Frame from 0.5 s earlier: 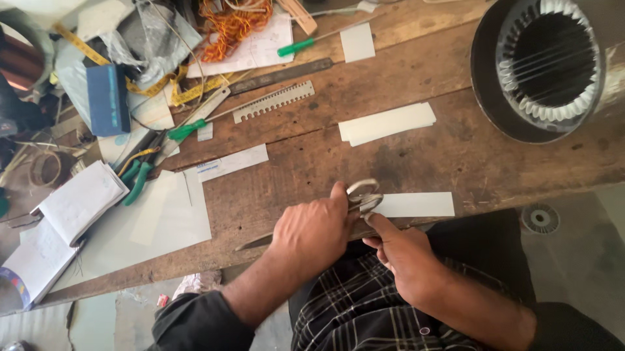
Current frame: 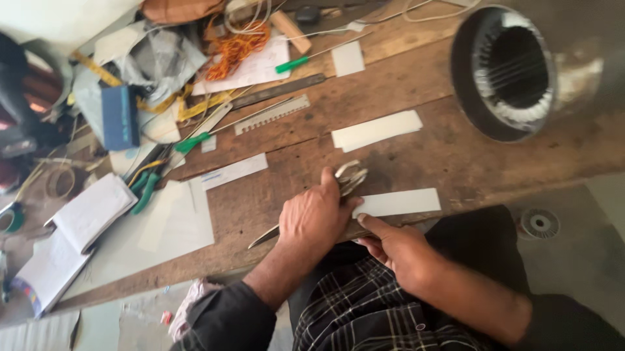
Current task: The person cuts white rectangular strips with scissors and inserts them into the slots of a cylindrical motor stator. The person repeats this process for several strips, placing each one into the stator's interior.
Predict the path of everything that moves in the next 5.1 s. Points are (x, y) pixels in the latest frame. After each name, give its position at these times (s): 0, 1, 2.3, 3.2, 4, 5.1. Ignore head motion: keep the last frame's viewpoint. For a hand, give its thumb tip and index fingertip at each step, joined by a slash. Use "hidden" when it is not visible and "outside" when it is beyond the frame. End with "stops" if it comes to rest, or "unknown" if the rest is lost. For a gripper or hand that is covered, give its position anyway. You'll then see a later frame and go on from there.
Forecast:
large metal scissors: (340, 189) (387, 179) (336, 176) (254, 170) stops
white rectangular insulation strip: (395, 204) (396, 205) (374, 214) (381, 209) (395, 224) (476, 104)
left hand: (359, 199)/(327, 180) (397, 189)/(376, 177) (349, 175)/(348, 160) (400, 231)/(414, 209) (409, 246)/(417, 212) (485, 101)/(483, 94)
right hand: (366, 220)/(366, 225) (413, 208)/(410, 218) (414, 203)/(409, 215) (426, 221)/(415, 230) (418, 221)/(416, 221) (482, 203)/(469, 208)

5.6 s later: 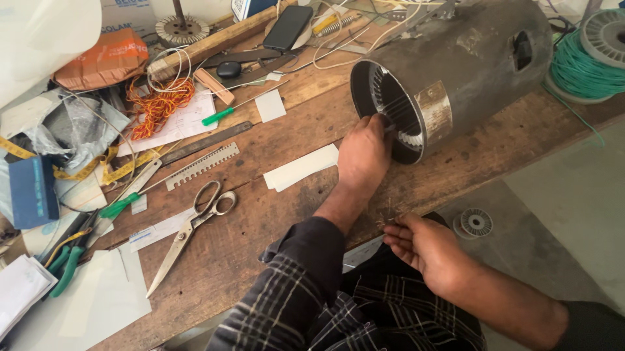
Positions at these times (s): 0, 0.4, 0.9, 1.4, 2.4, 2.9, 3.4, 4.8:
white rectangular insulation strip: (302, 166) (302, 166) (302, 166) (302, 166) (302, 166) (302, 166) (302, 165) (160, 290)
left hand: (390, 134)/(383, 123) (380, 136)/(382, 106) (393, 130)/(386, 122) (392, 136)/(382, 125) (386, 132)/(379, 132) (388, 133)/(382, 133) (333, 170)/(320, 144) outside/(21, 323)
right hand: (404, 218)/(391, 226) (406, 214)/(395, 224) (405, 215)/(395, 225) (406, 216)/(396, 225) (403, 215)/(395, 225) (403, 214)/(395, 225) (405, 214)/(394, 226) (222, 220)/(225, 236)

